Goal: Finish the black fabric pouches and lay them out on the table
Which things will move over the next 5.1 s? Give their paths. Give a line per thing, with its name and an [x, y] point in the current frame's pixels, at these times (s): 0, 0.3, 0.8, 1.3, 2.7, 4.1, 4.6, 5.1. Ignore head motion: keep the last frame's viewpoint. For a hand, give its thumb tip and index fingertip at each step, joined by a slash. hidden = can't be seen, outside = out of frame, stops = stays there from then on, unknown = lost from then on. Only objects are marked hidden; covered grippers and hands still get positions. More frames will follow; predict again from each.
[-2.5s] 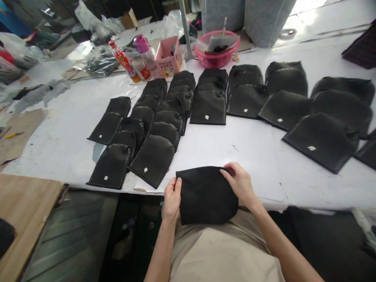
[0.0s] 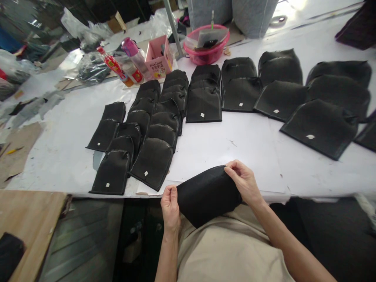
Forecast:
black fabric pouch: [208, 195] [209, 192] [205, 203] [205, 201] [211, 204] [213, 204] stops
left hand: [175, 188]/[178, 191] [184, 191]/[185, 191] [197, 188]/[197, 197] [198, 190]/[201, 191] [206, 188]/[206, 194] [210, 189]/[210, 188] [210, 191]/[209, 195] [210, 197]/[208, 201]
right hand: [226, 167]/[229, 173] [219, 170]/[224, 175] [208, 178]/[214, 184] [205, 187]/[209, 189] [209, 188]/[212, 180] [213, 186]/[212, 177] [217, 183]/[218, 168] [220, 192]/[220, 174]

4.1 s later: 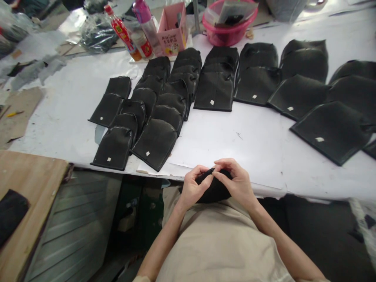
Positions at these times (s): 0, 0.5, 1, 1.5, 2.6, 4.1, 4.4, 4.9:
black fabric pouch: [213, 189] [213, 189] [215, 189] [217, 191] [205, 185] [201, 190] stops
left hand: [211, 175]/[211, 175] [211, 177]/[209, 180] [210, 182]/[208, 185] [213, 191]/[216, 192] [190, 173]/[188, 179] [200, 178]/[192, 179] [199, 179]/[191, 179] [199, 183]/[191, 181]
right hand: [215, 172]/[215, 164] [220, 169]/[223, 155] [221, 179]/[224, 161] [221, 185]/[216, 184] [214, 179]/[218, 176] [215, 180]/[209, 176] [209, 178]/[207, 179] [206, 173]/[207, 178]

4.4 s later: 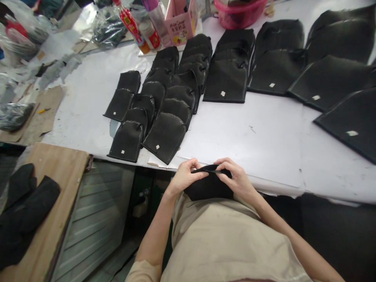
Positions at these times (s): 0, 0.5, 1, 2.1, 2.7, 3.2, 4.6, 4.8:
right hand: [219, 172]/[217, 174] [216, 168]/[217, 173] [213, 171]/[215, 175] [212, 177]/[212, 178] [214, 170]/[216, 175] [214, 169]/[217, 174] [217, 176]/[212, 173] [218, 177]/[212, 172]

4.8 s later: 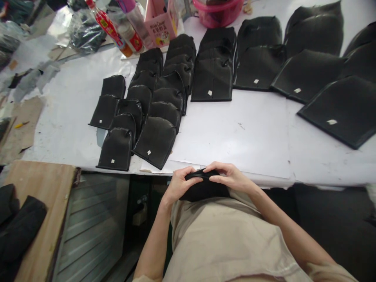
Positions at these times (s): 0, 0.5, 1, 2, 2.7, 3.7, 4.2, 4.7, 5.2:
left hand: [202, 178]/[197, 180] [201, 176]/[196, 179] [202, 179]/[196, 181] [201, 176]/[196, 179] [200, 170]/[195, 178] [196, 176]/[196, 177] [195, 177]/[194, 181] [193, 178]/[193, 180] [200, 177]/[198, 182]
right hand: [211, 178]/[205, 173] [210, 187]/[205, 164] [212, 174]/[210, 173] [207, 176]/[208, 177] [205, 183]/[209, 183] [206, 175]/[210, 174] [208, 174]/[211, 174] [206, 177]/[212, 178] [205, 181]/[210, 179]

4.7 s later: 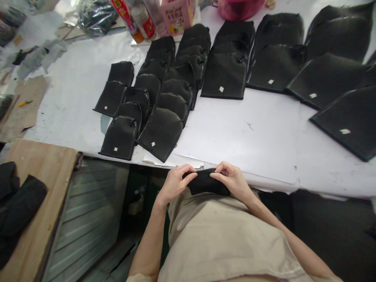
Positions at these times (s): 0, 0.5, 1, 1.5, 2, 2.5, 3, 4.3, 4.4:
left hand: [197, 174]/[197, 176] [205, 173]/[202, 178] [209, 171]/[206, 175] [207, 175]/[205, 178] [209, 176]/[207, 179] [208, 175]/[206, 178] [214, 179]/[209, 178] [199, 171]/[195, 177] [198, 171]/[194, 177]
right hand: [211, 174]/[217, 175] [209, 178]/[214, 176] [209, 179]/[213, 181] [211, 172]/[216, 171] [212, 177]/[213, 168] [212, 186]/[212, 178] [214, 174]/[215, 177] [211, 177]/[214, 178] [210, 178]/[213, 174]

